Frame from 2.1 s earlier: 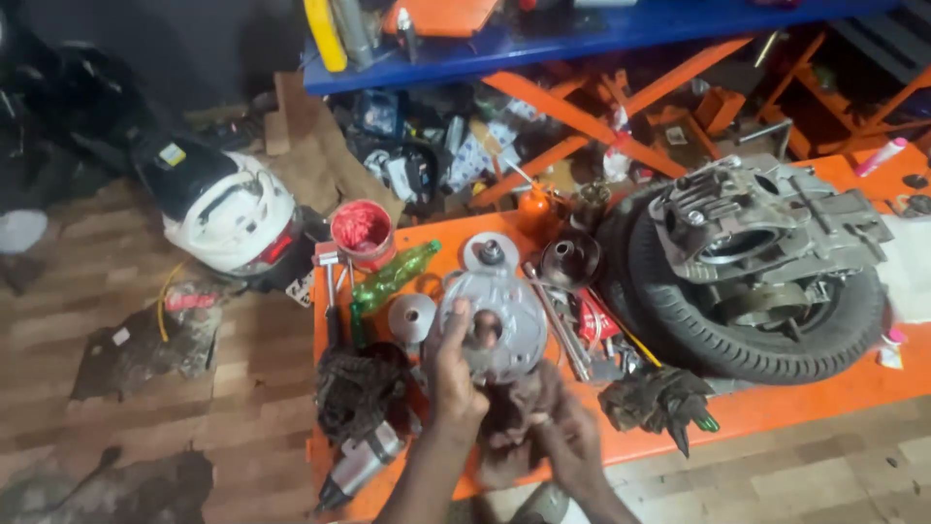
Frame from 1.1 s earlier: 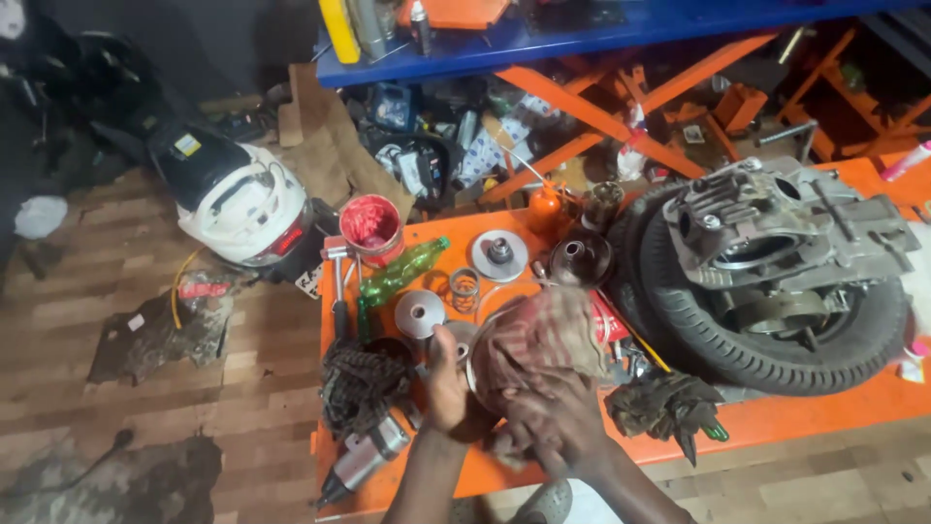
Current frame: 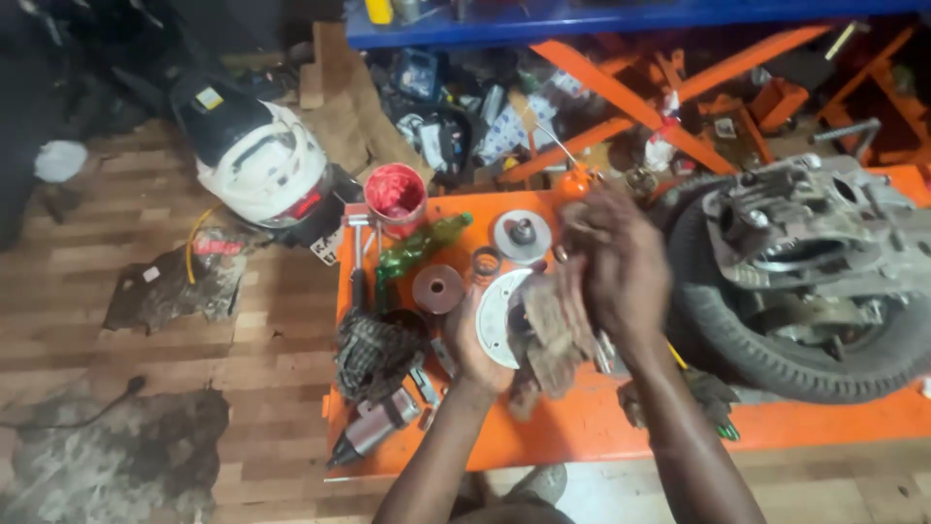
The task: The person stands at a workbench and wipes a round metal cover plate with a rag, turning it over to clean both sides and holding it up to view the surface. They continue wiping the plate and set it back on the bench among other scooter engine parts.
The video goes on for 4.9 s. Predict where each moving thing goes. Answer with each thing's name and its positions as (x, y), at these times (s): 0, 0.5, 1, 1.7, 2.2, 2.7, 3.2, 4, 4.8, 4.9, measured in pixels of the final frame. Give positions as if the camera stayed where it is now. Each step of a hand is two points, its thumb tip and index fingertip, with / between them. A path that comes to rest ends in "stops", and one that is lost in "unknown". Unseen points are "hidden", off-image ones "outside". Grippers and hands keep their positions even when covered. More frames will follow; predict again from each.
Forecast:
round silver metal cover plate: (512, 317) (508, 325) (504, 333) (504, 335) (497, 317) (491, 300) (498, 314) (513, 343) (525, 367) (524, 360)
brown and red checked rag: (557, 323) (520, 328) (582, 304) (527, 319) (496, 357) (507, 369) (505, 349) (590, 277) (649, 310) (638, 322)
left hand: (465, 289)/(513, 266) (503, 335)/(503, 313) (461, 316)/(511, 302) (472, 319)/(528, 297) (486, 337)/(508, 308) (453, 309)/(486, 273) (526, 356)/(547, 323) (449, 317)/(520, 290) (467, 335)/(547, 312) (468, 328)/(543, 307)
right hand: (605, 241)/(595, 219) (494, 361)/(493, 315) (638, 228)/(646, 218) (554, 290)/(557, 258) (521, 363)/(500, 326) (514, 411)/(505, 375) (515, 354)/(498, 308) (614, 280)/(620, 248) (698, 299)/(687, 262) (665, 327)/(663, 290)

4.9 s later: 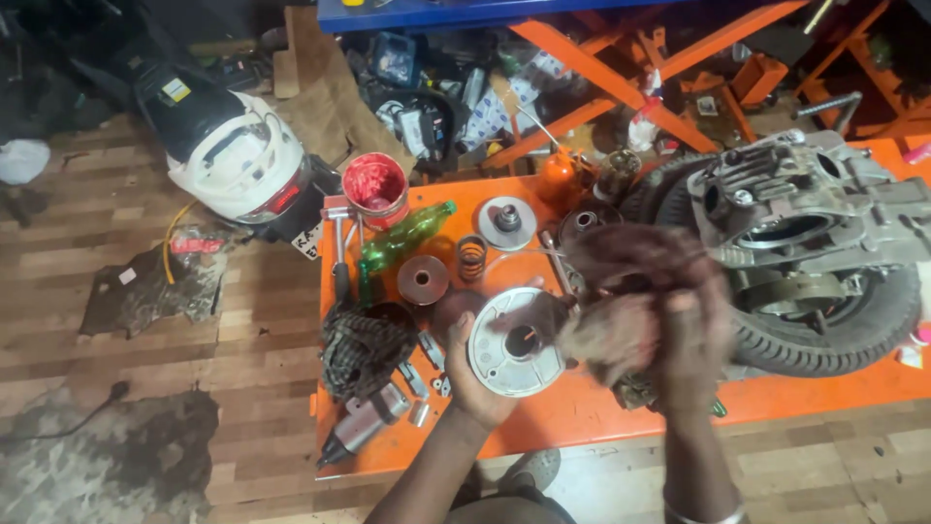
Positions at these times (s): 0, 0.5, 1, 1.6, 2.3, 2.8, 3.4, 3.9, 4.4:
round silver metal cover plate: (519, 342) (471, 312) (502, 311) (487, 313) (469, 316) (427, 276) (449, 320) (541, 349) hidden
brown and red checked rag: (633, 298) (556, 390) (531, 340) (549, 322) (563, 340) (501, 402) (459, 357) (611, 323) (545, 353)
left hand: (460, 312)/(536, 288) (419, 291)/(476, 258) (492, 317)/(498, 281) (444, 309)/(502, 290) (431, 296)/(481, 257) (376, 273)/(421, 214) (415, 301)/(452, 277) (504, 331)/(542, 308) (537, 340)/(548, 337)
right hand: (660, 303)/(657, 265) (591, 385)/(579, 373) (540, 369)/(549, 329) (499, 415)/(494, 369) (592, 337)/(566, 334) (510, 424)/(500, 401) (465, 384)/(459, 339) (590, 342)/(603, 309) (592, 339)/(594, 304)

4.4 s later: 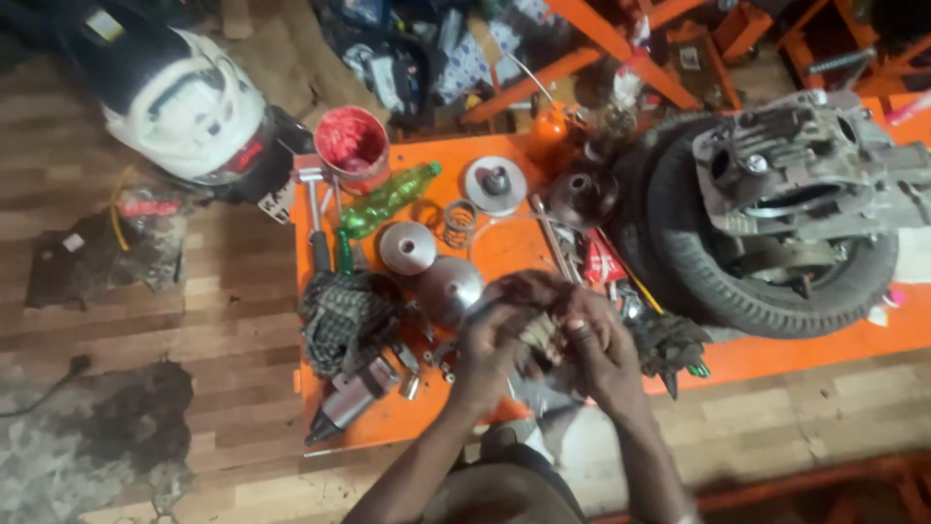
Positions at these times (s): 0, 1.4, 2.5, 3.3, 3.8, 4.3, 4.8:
round silver metal cover plate: hidden (491, 330) (446, 327) (477, 348) (496, 354) (515, 376) (473, 369)
brown and red checked rag: (541, 335) (505, 365) (516, 456) (548, 295) (516, 439) (532, 447) (508, 343)
left hand: (536, 324)/(546, 319) (454, 315)/(485, 296) (418, 365)/(453, 282) (470, 311)/(496, 314) (467, 382)/(518, 308) (502, 428)/(543, 340) (459, 341)/(471, 333)
right hand: (591, 320)/(591, 283) (523, 291)/(513, 246) (519, 417)/(498, 380) (514, 375)/(492, 355) (568, 399)/(570, 355) (580, 412)/(565, 366) (519, 386)/(494, 367)

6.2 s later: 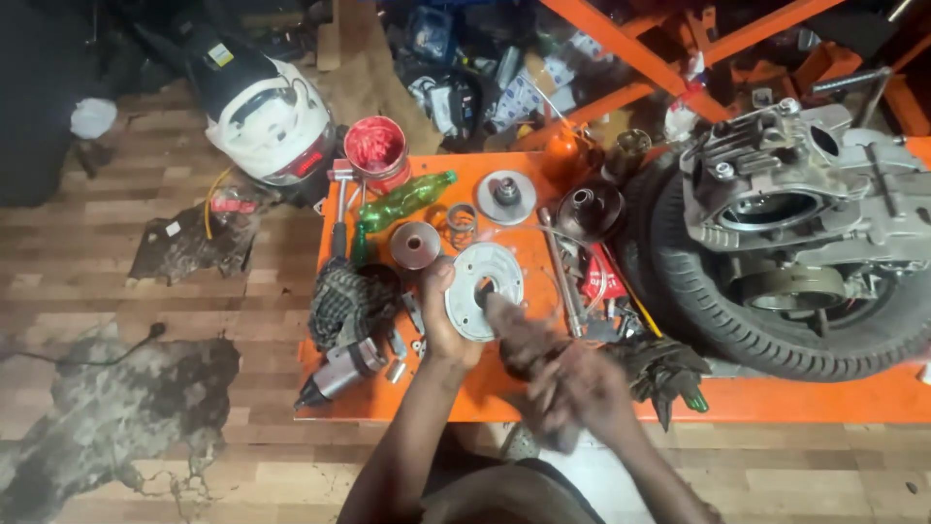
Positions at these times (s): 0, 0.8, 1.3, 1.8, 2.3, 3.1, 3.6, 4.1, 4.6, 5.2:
round silver metal cover plate: (484, 291) (470, 303) (436, 318) (435, 334) (433, 297) (435, 281) (404, 294) (419, 302) (362, 282) (317, 301)
brown and red checked rag: (535, 364) (485, 370) (487, 382) (448, 349) (462, 386) (462, 343) (486, 362) (447, 382) (500, 364) (460, 326)
left hand: (439, 264)/(490, 238) (467, 326)/(471, 258) (417, 349)/(461, 282) (431, 314)/(462, 307) (402, 299)/(456, 257) (432, 303)/(432, 252) (365, 302)/(430, 249) (417, 327)/(425, 259) (285, 270)/(352, 216) (250, 305)/(318, 240)
right hand: (547, 378)/(543, 356) (475, 333)/(479, 300) (514, 348)/(501, 323) (460, 376)/(445, 354) (507, 338)/(484, 330) (462, 322)/(472, 296) (503, 345)/(494, 337) (466, 354)/(482, 351) (552, 360)/(543, 319) (484, 323)/(490, 303)

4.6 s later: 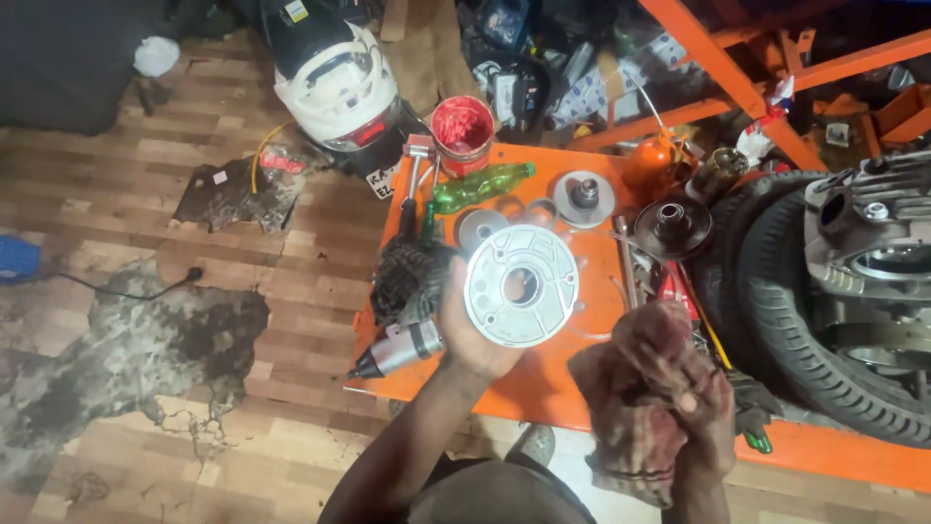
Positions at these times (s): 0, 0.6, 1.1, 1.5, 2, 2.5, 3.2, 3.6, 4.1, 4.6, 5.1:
round silver metal cover plate: (521, 285) (472, 297) (465, 287) (495, 301) (508, 297) (568, 289) (590, 299) (589, 300) (552, 304) (535, 310) (538, 312)
brown and red checked rag: (640, 400) (597, 348) (562, 365) (562, 365) (562, 365) (562, 365) (562, 365) (562, 365) (562, 365) hidden hidden
small flat grey scraper blade: hidden hidden hidden hidden (675, 312) (594, 348) (599, 370) (591, 384) (592, 374) (567, 381) (571, 379)
left hand: (447, 257)/(518, 212) (408, 289)/(479, 230) (417, 265)/(475, 228) (439, 282)/(500, 248) (458, 276)/(515, 240) (515, 292)/(560, 218) (536, 300)/(578, 224) (538, 304)/(579, 225) (516, 339)/(513, 240) (497, 351)/(489, 248) (498, 350)/(492, 249)
right hand: (688, 404)/(670, 355) (600, 344)/(613, 326) (634, 350)/(636, 340) (643, 301)/(654, 303) (679, 320)/(671, 313) (605, 375)/(611, 344) (609, 394)/(621, 363) (608, 402)/(619, 377) (609, 385)/(618, 370) (583, 383)/(588, 371) (580, 381)/(586, 371)

